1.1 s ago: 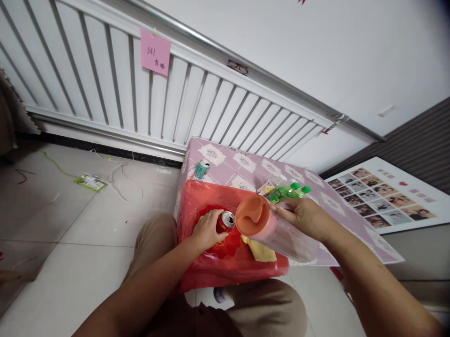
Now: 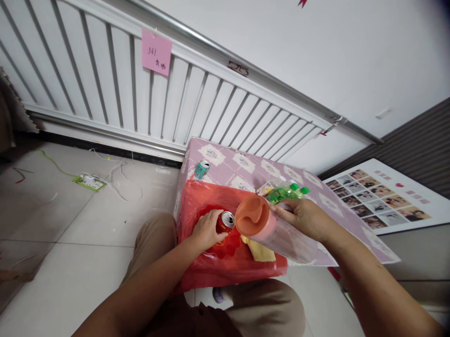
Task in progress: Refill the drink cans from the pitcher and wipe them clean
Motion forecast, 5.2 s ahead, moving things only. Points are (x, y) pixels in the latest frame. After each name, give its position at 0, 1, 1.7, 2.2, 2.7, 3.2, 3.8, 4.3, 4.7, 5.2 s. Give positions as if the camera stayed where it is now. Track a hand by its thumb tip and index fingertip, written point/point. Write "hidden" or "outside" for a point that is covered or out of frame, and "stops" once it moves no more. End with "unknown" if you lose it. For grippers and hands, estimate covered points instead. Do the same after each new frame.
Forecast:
clear pitcher with orange lid: (273, 230) (272, 231) (271, 232) (274, 228) (265, 196) (257, 190) stops
yellow cloth: (260, 251) (260, 251) (260, 251) (260, 251) (260, 251) (260, 251) (255, 232) (272, 238) (264, 227) (251, 217)
right hand: (267, 205)/(284, 219) (268, 204)/(285, 219) (268, 208)/(284, 222) (289, 206)/(295, 220) (298, 193)/(288, 203) (280, 194)/(269, 199) (253, 234)/(260, 222) (270, 237)/(270, 228) (260, 224)/(261, 211) (242, 222)/(233, 212)

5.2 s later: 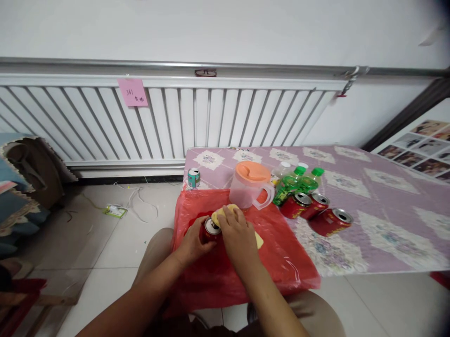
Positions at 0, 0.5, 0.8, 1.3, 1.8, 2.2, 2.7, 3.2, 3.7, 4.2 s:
yellow cloth: (231, 218) (232, 227) (231, 230) (237, 236) (222, 252) (232, 254) (222, 235) (221, 240) (221, 237) (229, 247)
left hand: (213, 242)/(210, 218) (214, 242)/(210, 219) (213, 241)/(210, 219) (214, 242)/(209, 218) (214, 242)/(209, 218) (212, 242)/(211, 218) (214, 243)/(210, 213) (210, 242)/(209, 218) (217, 239)/(208, 215) (212, 235)/(204, 207)
right hand: (225, 225)/(217, 215) (227, 238)/(215, 226) (224, 243)/(212, 231) (243, 240)/(233, 222) (229, 248)/(222, 229) (239, 248)/(235, 230) (224, 231)/(228, 216) (220, 236)/(218, 220) (224, 237)/(220, 218) (229, 240)/(225, 225)

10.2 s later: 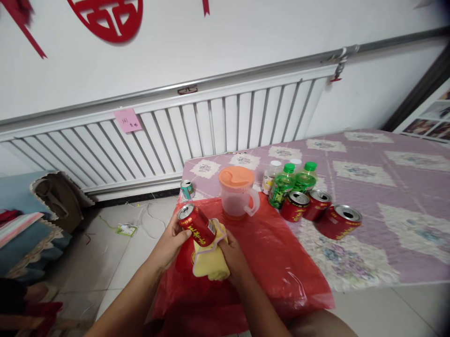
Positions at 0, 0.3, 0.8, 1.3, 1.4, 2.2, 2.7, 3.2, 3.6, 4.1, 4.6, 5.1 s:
red drink can: (196, 226) (194, 226) (194, 227) (204, 245) (203, 246) (198, 225) (194, 229) (204, 250) (202, 243) (191, 223) (192, 224) (189, 226)
yellow cloth: (211, 256) (210, 255) (213, 242) (224, 258) (223, 260) (214, 259) (222, 244) (221, 251) (227, 257) (209, 269) (211, 271) (231, 247)
left hand: (193, 228)/(190, 207) (196, 227)/(188, 209) (204, 237)/(193, 215) (204, 262)/(207, 226) (203, 261)/(206, 226) (197, 228)/(191, 209) (199, 234)/(186, 209) (203, 267)/(207, 229) (200, 254)/(199, 220) (193, 229)/(182, 207) (193, 229)/(184, 209) (195, 231)/(183, 210)
right hand: (212, 232)/(211, 226) (212, 232)/(211, 224) (216, 244)/(215, 224) (221, 244)/(214, 225) (218, 243)/(212, 227) (215, 233)/(212, 227) (223, 235)/(224, 221) (224, 247)/(215, 227) (221, 240)/(216, 228) (211, 238)/(203, 237) (208, 245)/(203, 238) (232, 232)/(231, 224)

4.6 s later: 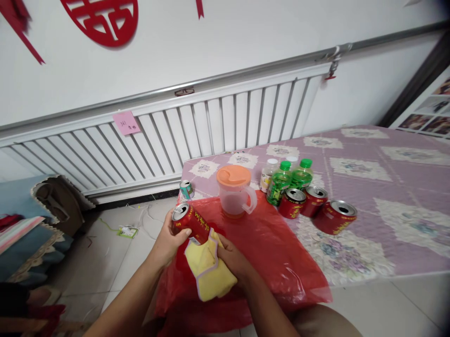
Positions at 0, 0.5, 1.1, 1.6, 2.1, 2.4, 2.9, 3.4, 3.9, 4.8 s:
red drink can: (191, 223) (188, 225) (205, 250) (189, 232) (198, 238) (199, 241) (198, 243) (197, 242) (198, 250) (194, 268)
yellow cloth: (210, 267) (229, 244) (228, 250) (262, 247) (241, 247) (242, 246) (242, 247) (241, 248) (253, 258) (253, 258)
left hand: (192, 227)/(183, 208) (193, 229)/(182, 210) (203, 267)/(209, 230) (192, 235)/(185, 215) (202, 244)/(194, 222) (202, 251)/(195, 227) (203, 254)/(195, 228) (201, 254)/(195, 227) (203, 262)/(194, 231) (188, 262)/(202, 243)
right hand: (207, 242)/(202, 236) (230, 230)/(229, 222) (224, 238)/(221, 225) (260, 235)/(260, 225) (241, 249)/(247, 233) (241, 246)/(246, 231) (243, 249)/(244, 235) (241, 248)/(245, 231) (196, 266)/(213, 238) (192, 284)/(204, 250)

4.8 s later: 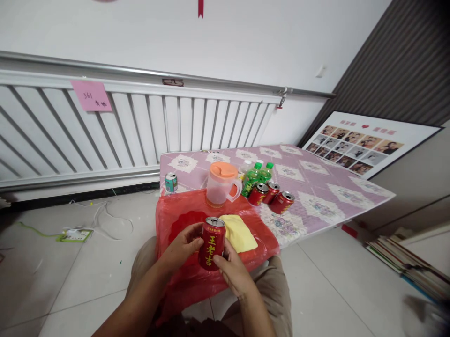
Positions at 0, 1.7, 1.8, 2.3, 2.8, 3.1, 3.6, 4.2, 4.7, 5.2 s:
red drink can: (212, 243) (279, 218) (281, 216) (273, 207) stops
right hand: (214, 255)/(211, 231) (269, 223)/(277, 220) (272, 220)/(279, 218) (266, 212)/(273, 208) (271, 223)/(272, 219) (260, 239)/(262, 232) (262, 244)/(264, 236) (260, 248)/(262, 238) (259, 251)/(261, 241) (251, 235)/(253, 226)

